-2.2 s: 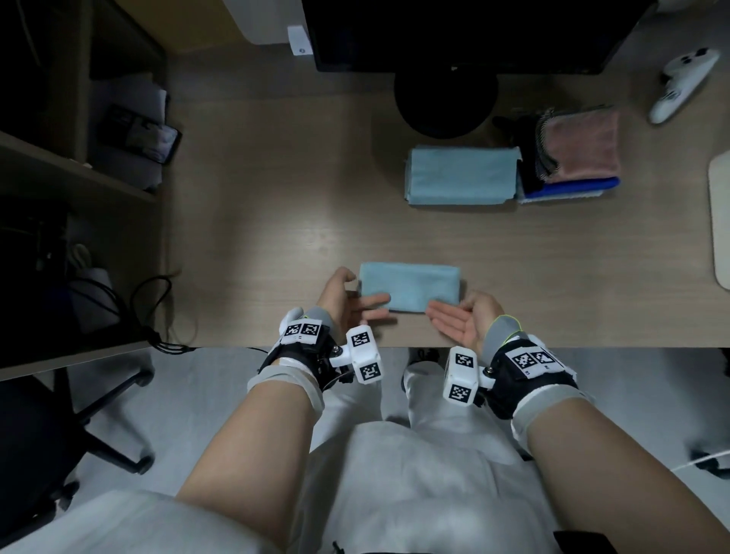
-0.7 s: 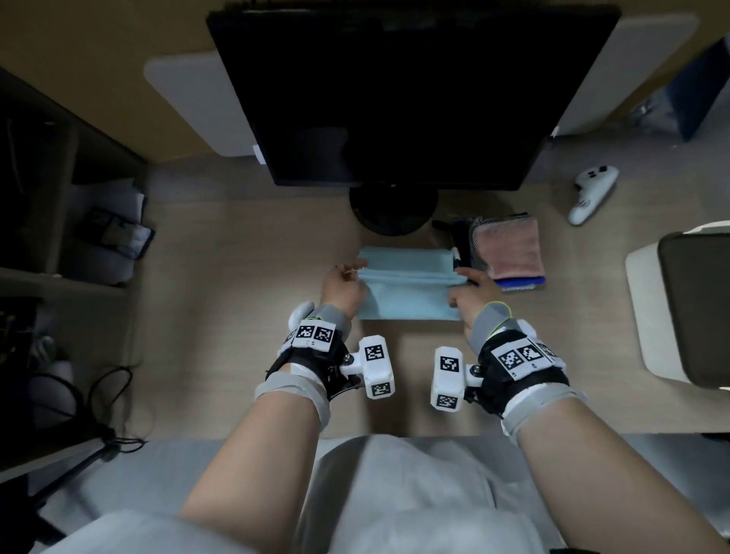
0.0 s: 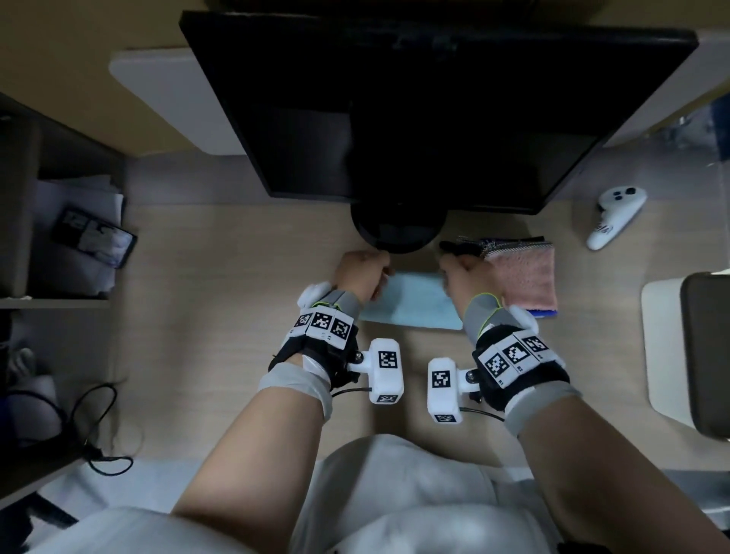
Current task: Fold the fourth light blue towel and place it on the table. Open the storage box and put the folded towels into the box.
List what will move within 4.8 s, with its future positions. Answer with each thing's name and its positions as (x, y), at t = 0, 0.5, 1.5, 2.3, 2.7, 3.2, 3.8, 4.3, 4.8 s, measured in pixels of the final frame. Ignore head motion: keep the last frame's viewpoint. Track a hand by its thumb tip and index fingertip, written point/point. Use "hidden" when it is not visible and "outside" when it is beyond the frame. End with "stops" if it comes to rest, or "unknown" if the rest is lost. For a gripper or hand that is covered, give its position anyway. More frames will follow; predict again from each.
cream storage box: (682, 352) (682, 352) (682, 352) (645, 358) (523, 387) (459, 390) (451, 396) stops
dark brown box lid: (708, 354) (708, 354) (708, 354) (645, 354) (519, 380) (455, 381) (522, 389) (619, 376) (630, 355)
left hand: (386, 263)/(391, 274) (393, 289)/(397, 279) (599, 315)/(605, 321) (638, 387)/(632, 374) (502, 404)/(488, 410) (426, 391)/(416, 396) (513, 402)/(500, 397) (634, 386)/(601, 374) (625, 366)/(590, 344)
right hand: (440, 260)/(439, 278) (424, 280)/(424, 284) (695, 325)/(688, 309) outside (597, 398)/(587, 383) (517, 393)/(520, 372) (606, 404)/(616, 389) outside/(718, 385) (681, 363)/(667, 349)

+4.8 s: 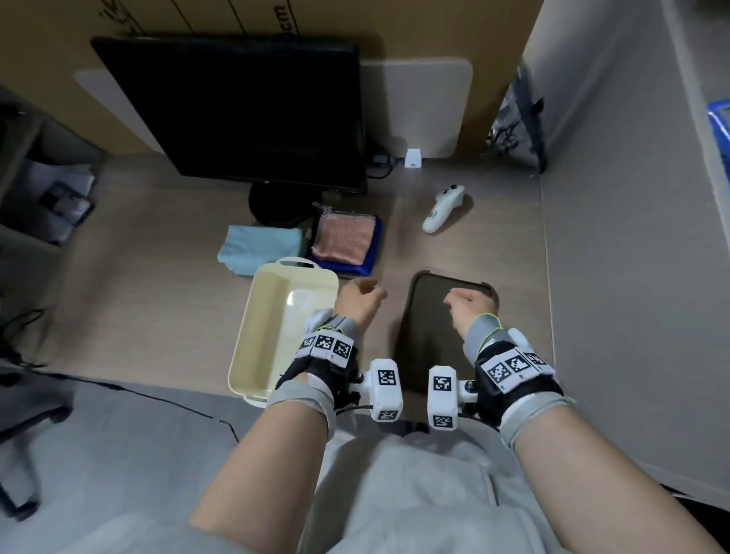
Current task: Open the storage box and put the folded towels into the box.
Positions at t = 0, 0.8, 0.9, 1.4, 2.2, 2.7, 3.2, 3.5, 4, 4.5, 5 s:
stack of folded light blue towels: (260, 248) (262, 244) (265, 241) (257, 225) (258, 217) (249, 247) (230, 263) (250, 280) (267, 278) (276, 275) (288, 287)
left hand: (385, 290)/(377, 282) (236, 243)/(225, 246) (241, 240)/(240, 251) (229, 221)/(235, 232) (219, 219)/(238, 217) (214, 272)/(215, 247) (196, 271)/(201, 264) (215, 276)/(232, 274) (234, 270)/(236, 266) (244, 263)/(237, 252) (259, 275)/(254, 265)
right hand: (440, 298)/(440, 292) (268, 234)/(288, 247) (276, 237)/(290, 245) (258, 216)/(285, 231) (269, 212)/(286, 236) (254, 255)/(266, 236) (246, 268)/(261, 261) (268, 287)/(283, 279) (286, 275)/(296, 269) (303, 274)/(320, 269) (304, 281)/(323, 282)

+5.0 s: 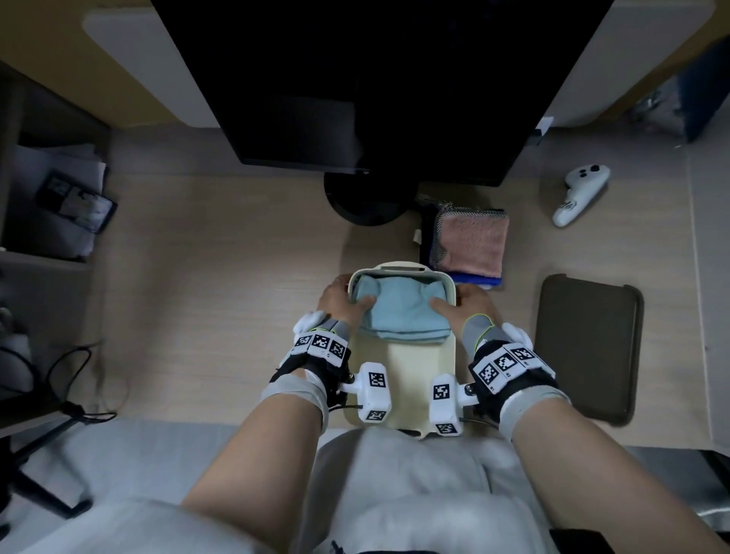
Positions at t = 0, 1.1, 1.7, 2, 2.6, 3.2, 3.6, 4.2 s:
stack of folded light blue towels: (403, 306) (400, 321) (401, 303) (406, 296) (399, 298) (398, 300) (404, 296) (404, 296)
left hand: (373, 297)/(356, 281) (353, 282)/(346, 261) (382, 278)/(379, 270) (374, 281)/(374, 268) (375, 283)/(379, 291) (381, 291)/(386, 292) (391, 241)/(400, 249) (456, 236)/(439, 240)
right hand: (428, 301)/(443, 296) (413, 338)/(407, 359) (411, 291)/(402, 297) (407, 294)/(405, 316) (415, 284)/(407, 291) (408, 283)/(402, 289) (470, 244)/(475, 257) (479, 230)/(483, 254)

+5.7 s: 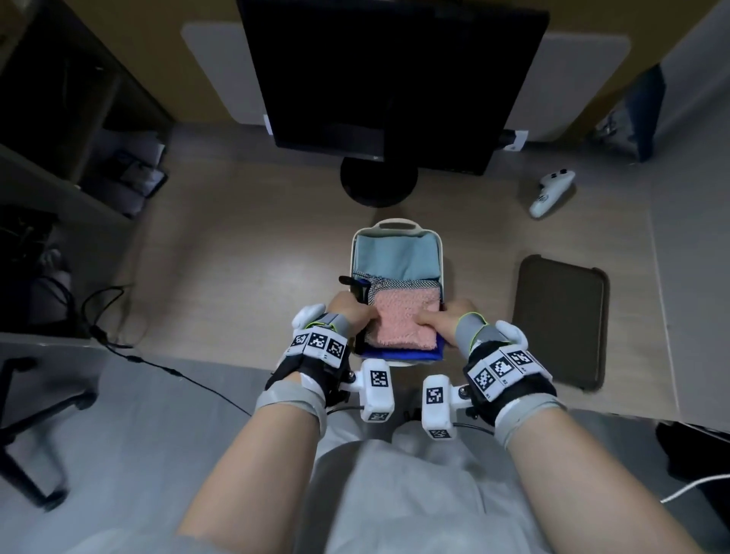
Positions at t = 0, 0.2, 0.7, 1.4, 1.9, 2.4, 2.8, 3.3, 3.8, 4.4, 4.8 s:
dark brown box lid: (560, 321) (560, 321) (560, 321) (560, 321) (560, 321) (560, 321) (560, 321) (560, 321) (560, 321) (546, 310) (432, 272)
left hand: (380, 314)/(369, 316) (378, 314)/(369, 316) (376, 292)/(372, 299) (385, 305)/(384, 309) (388, 312)/(390, 321) (385, 299)/(381, 306) (387, 300)/(384, 305) (382, 278)/(392, 288) (500, 274)/(502, 282) (538, 266)/(518, 273) (400, 226)/(395, 238)
right hand: (407, 319)/(428, 320) (413, 315)/(435, 319) (424, 297)/(429, 304) (400, 315)/(404, 300) (407, 333)/(398, 329) (397, 299)/(398, 299) (406, 313)/(400, 311) (421, 297)/(420, 291) (548, 299)/(539, 302) (590, 316)/(587, 318) (478, 267)/(485, 281)

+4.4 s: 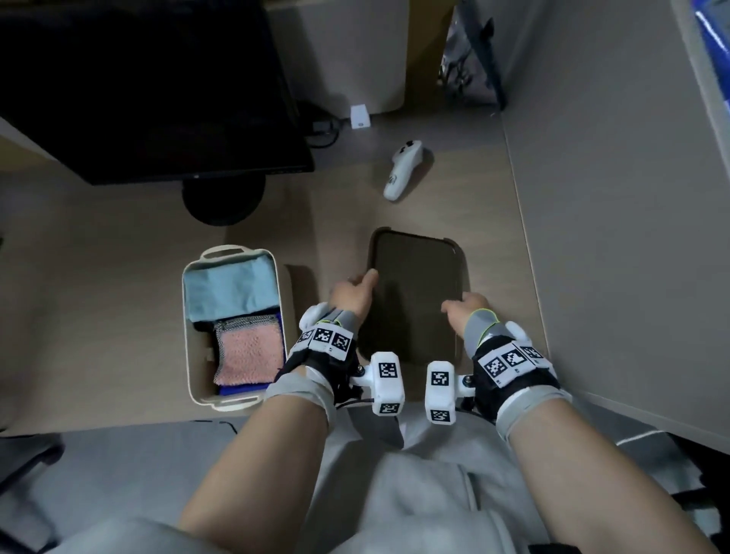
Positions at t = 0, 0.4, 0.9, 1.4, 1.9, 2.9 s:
cream storage box: (237, 328) (237, 328) (237, 328) (240, 328) (303, 330) (503, 300)
dark brown box lid: (415, 299) (264, 298) (244, 319) (248, 326) (307, 328) (501, 297)
left hand: (369, 269)/(363, 275) (183, 270)/(191, 281) (181, 310)/(180, 317) (180, 315)/(187, 318) (262, 322)/(262, 332) (464, 292)/(456, 299)
right hand: (439, 307)/(444, 305) (294, 289)/(303, 304) (261, 303)/(272, 309) (263, 317)/(274, 315) (342, 313)/(351, 311) (516, 304)/(513, 293)

